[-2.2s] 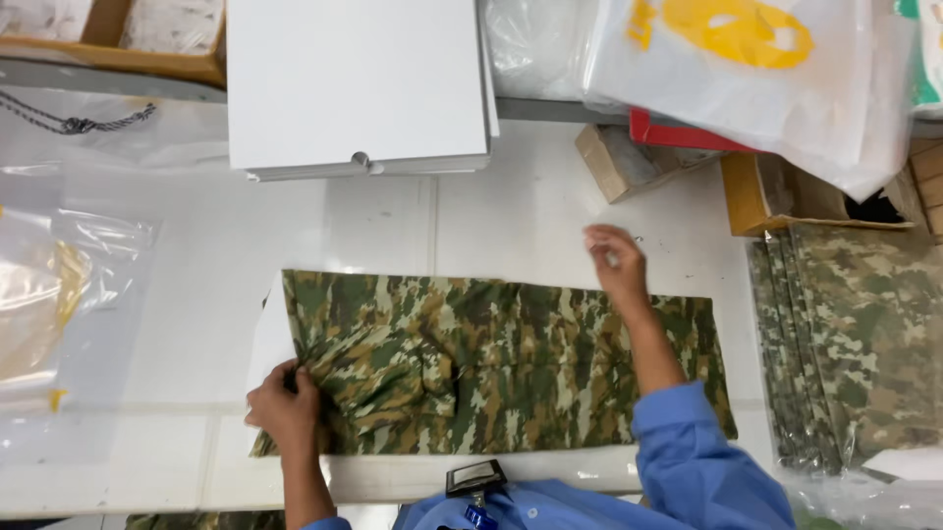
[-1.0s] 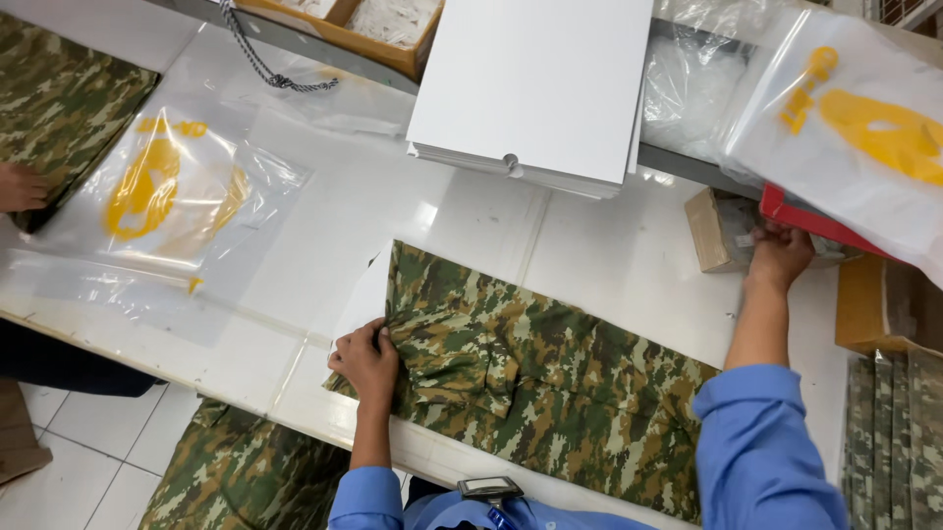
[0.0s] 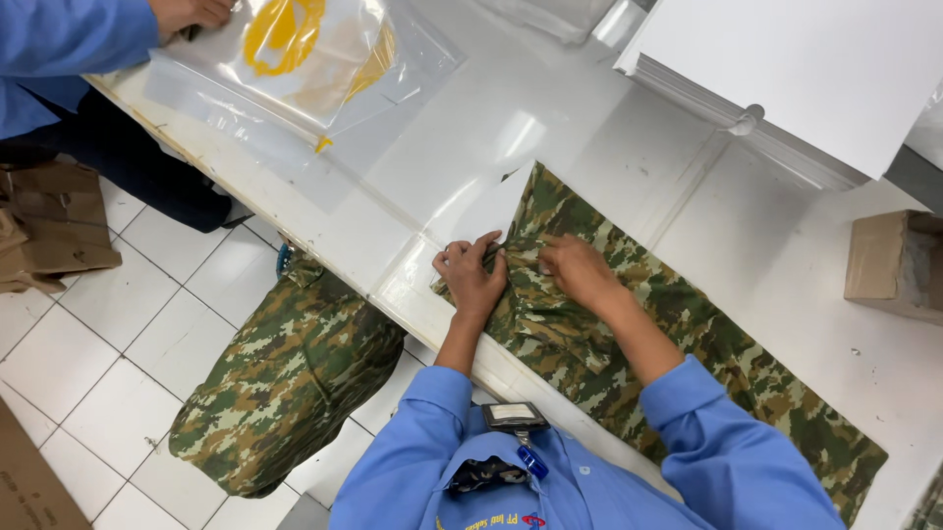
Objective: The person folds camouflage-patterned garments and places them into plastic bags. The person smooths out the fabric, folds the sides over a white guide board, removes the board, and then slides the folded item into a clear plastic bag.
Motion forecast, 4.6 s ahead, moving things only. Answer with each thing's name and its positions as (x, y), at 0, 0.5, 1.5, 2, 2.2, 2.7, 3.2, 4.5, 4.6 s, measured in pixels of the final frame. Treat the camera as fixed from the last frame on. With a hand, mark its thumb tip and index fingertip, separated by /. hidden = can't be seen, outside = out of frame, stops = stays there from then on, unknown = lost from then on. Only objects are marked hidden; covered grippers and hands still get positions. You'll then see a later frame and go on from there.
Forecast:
folded camouflage shirt with white insert: (634, 350) (634, 350) (634, 350) (634, 350) (634, 350) (675, 356) (553, 285) (620, 334) (624, 332)
small clear plastic clip: (536, 253) (500, 234) (515, 240) (514, 245) (514, 245) (514, 245) hidden hidden hidden
left hand: (500, 262)/(498, 243) (496, 255)/(493, 238) (500, 256)/(487, 258) (499, 261)/(491, 248) (581, 344)/(569, 288) (567, 342)/(551, 290) (477, 283)/(451, 276) (608, 225)/(610, 218) (610, 229)/(613, 219)
right hand: (550, 280)/(551, 278) (508, 235)/(502, 225) (513, 237)/(506, 244) (811, 436)/(867, 471) (800, 480)/(844, 523) (864, 437)/(932, 408) (616, 235)/(633, 203) (716, 270)/(718, 263) (710, 278)/(718, 262)

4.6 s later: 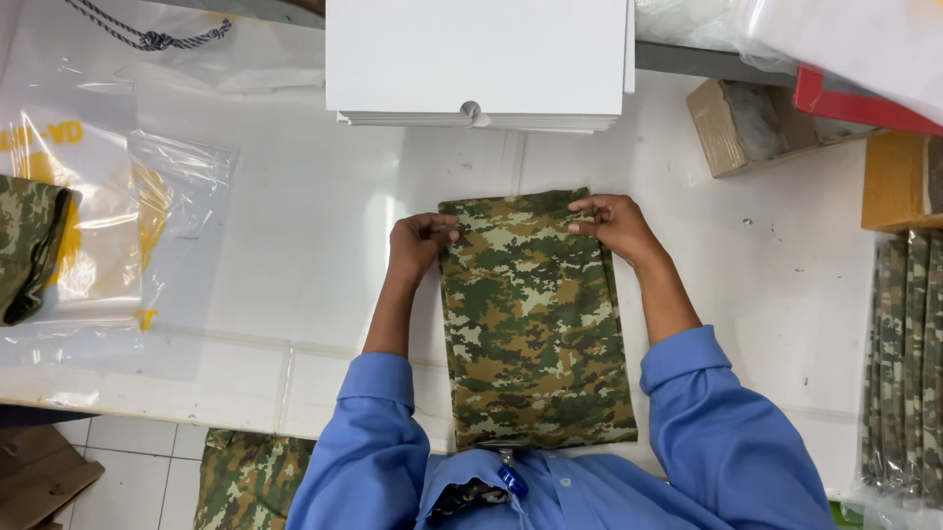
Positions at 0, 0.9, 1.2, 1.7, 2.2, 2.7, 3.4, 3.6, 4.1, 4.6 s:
folded camouflage shirt with white insert: (533, 321) (536, 319) (531, 315) (595, 256) (553, 272) stops
left hand: (459, 242)/(458, 230) (456, 235)/(445, 236) (453, 231)/(437, 215) (491, 362)/(482, 358) (499, 382)/(494, 368) (530, 333)/(524, 324) (895, 172)/(937, 119) (915, 154)/(917, 87) (920, 132)/(931, 52) (920, 229)/(932, 172)
right hand: (573, 238)/(575, 217) (590, 219)/(595, 219) (585, 213)/(617, 200) (461, 280)/(471, 236) (560, 396)/(542, 350) (884, 52)/(927, 45) outside/(908, 5) outside outside outside

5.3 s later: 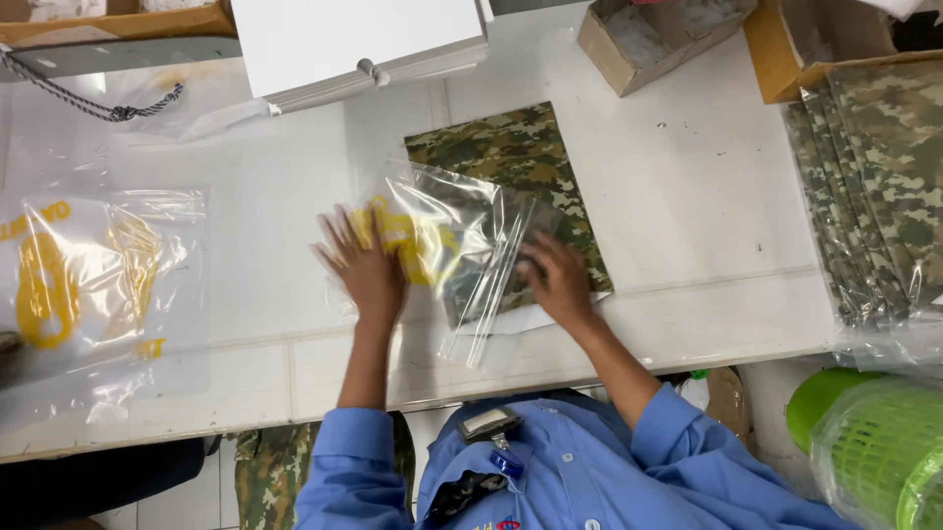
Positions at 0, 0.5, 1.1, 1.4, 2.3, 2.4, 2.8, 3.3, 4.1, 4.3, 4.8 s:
clear plastic bag with yellow emblem: (439, 258) (425, 265) (461, 208) (465, 193) (492, 169) (526, 154) (503, 172) (477, 89) (501, 80) (464, 100) (466, 112)
left hand: (404, 264)/(378, 220) (524, 280)/(515, 247) (554, 211)/(527, 177) (547, 179)/(532, 175) (499, 232)/(507, 191) (494, 216)/(512, 196) (439, 276)/(445, 249) (425, 161)/(401, 151) (423, 158)/(398, 138) (408, 169)/(382, 157) (406, 188)/(399, 192)
right hand: (518, 280)/(516, 257) (526, 247)/(544, 240) (534, 191)/(535, 188) (530, 158)/(534, 167) (617, 193)/(598, 186) (640, 229)/(622, 215) (609, 256)/(599, 243) (571, 139)/(572, 118) (572, 154)/(574, 152) (558, 190)/(553, 189) (409, 166)/(405, 169)

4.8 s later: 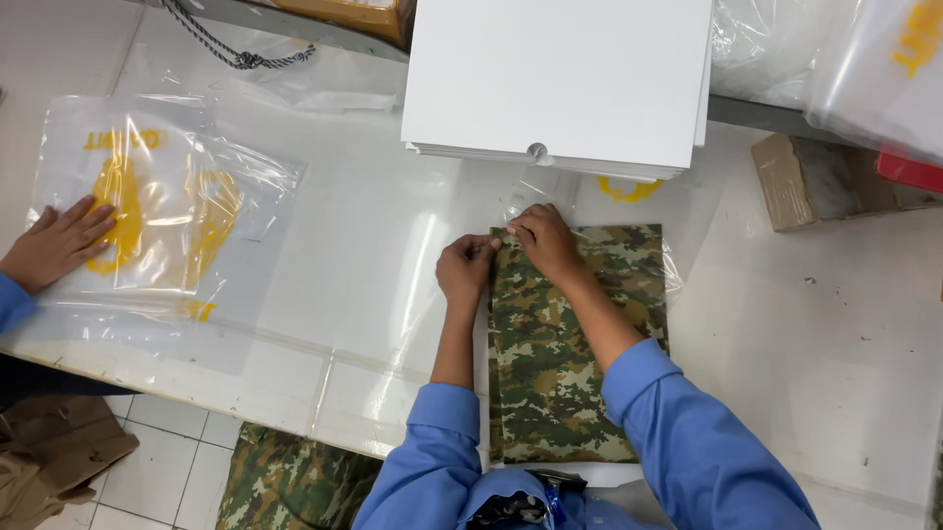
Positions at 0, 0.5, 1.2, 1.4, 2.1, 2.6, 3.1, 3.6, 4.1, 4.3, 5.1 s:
folded camouflage shirt with white insert: (578, 346) (621, 362) (581, 348) (581, 348) (581, 348) (581, 348) (581, 348) (581, 348) (596, 303) (637, 344) (942, 499)
clear plastic bag with yellow emblem: (604, 206) (650, 202) (610, 221) (594, 217) (576, 223) (573, 225) (580, 313) (587, 381) (616, 333) (675, 381) outside
left hand: (503, 249)/(493, 248) (553, 246)/(548, 250) (517, 289)/(526, 273) (524, 295)/(502, 270) (493, 311)/(492, 298) (481, 318)/(484, 307) (470, 459)/(476, 453) outside (563, 407)/(531, 377) (593, 439)/(573, 477) (860, 516)/(834, 461)
right hand: (516, 230)/(510, 230) (552, 237)/(549, 238) (677, 296)/(701, 267) (682, 281)/(698, 274) (672, 290)/(674, 291) (674, 301)/(667, 305) (678, 471)/(673, 485) outside (651, 440)/(647, 459) (716, 485)/(717, 497) outside

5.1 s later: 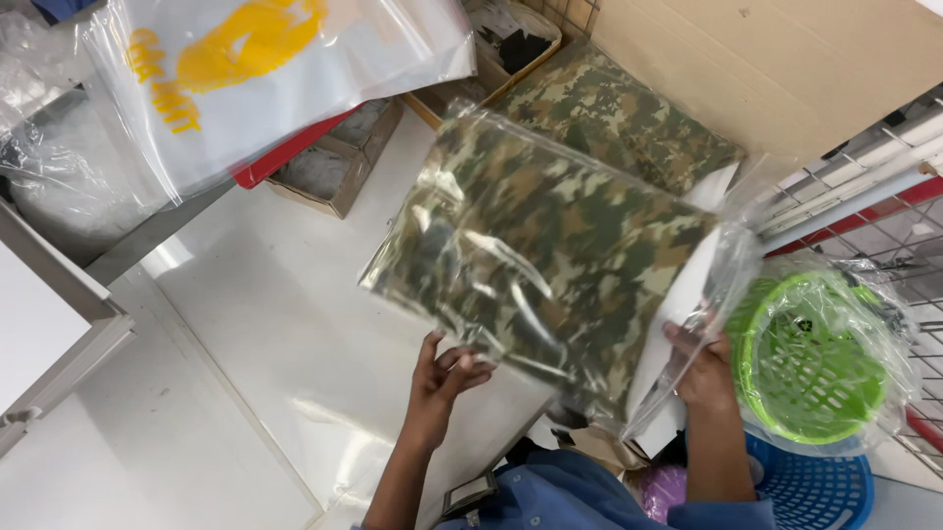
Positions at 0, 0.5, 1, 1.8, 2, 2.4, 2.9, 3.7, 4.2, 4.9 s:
folded camouflage shirt with white insert: (553, 265) (630, 153) hidden hidden hidden hidden hidden hidden hidden hidden
clear plastic bag with yellow emblem: (560, 268) (635, 166) hidden hidden hidden hidden hidden hidden hidden hidden
camouflage T-shirt: outside outside outside outside outside outside outside outside outside (507, 308)
left hand: (469, 370)/(453, 342) (494, 444)/(501, 423) outside outside outside outside outside outside outside outside
right hand: (662, 339)/(694, 298) (718, 227)/(740, 201) (367, 383)/(369, 354) outside outside outside outside outside outside unknown

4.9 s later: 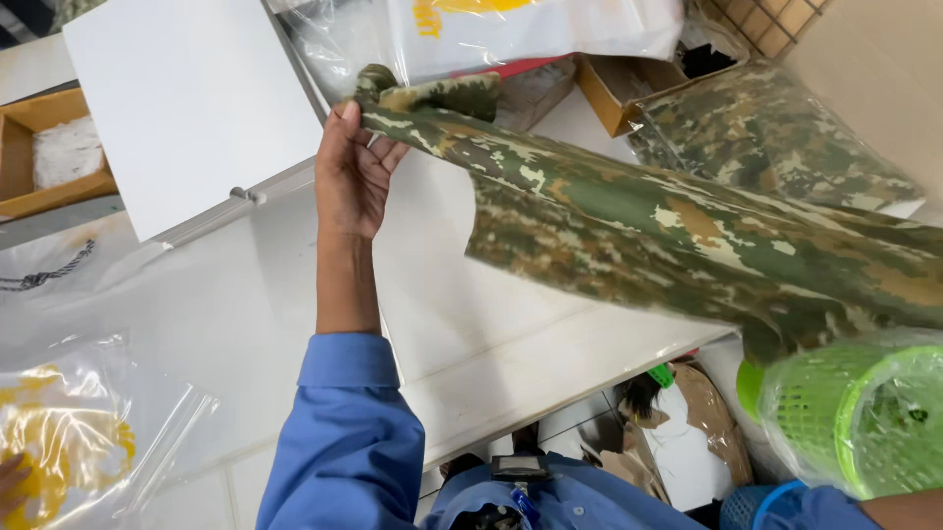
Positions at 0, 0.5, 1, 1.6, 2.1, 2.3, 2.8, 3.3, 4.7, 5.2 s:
camouflage T-shirt: (663, 236) (550, 266) (539, 280) (496, 308) (463, 308) stops
white cardboard sheet: (184, 96) (184, 96) (184, 96) (184, 96) (184, 96) (184, 96) (184, 96) (184, 96) (396, 333) (346, 359)
left hand: (358, 117)/(359, 125) (374, 175)/(377, 177) (515, 218)/(506, 218) (284, 291)/(292, 281) (346, 402)/(307, 369) (350, 408)/(302, 370) (347, 283)/(305, 267) (453, 313)/(422, 286) (243, 475)/(242, 464) (272, 476)/(274, 475)

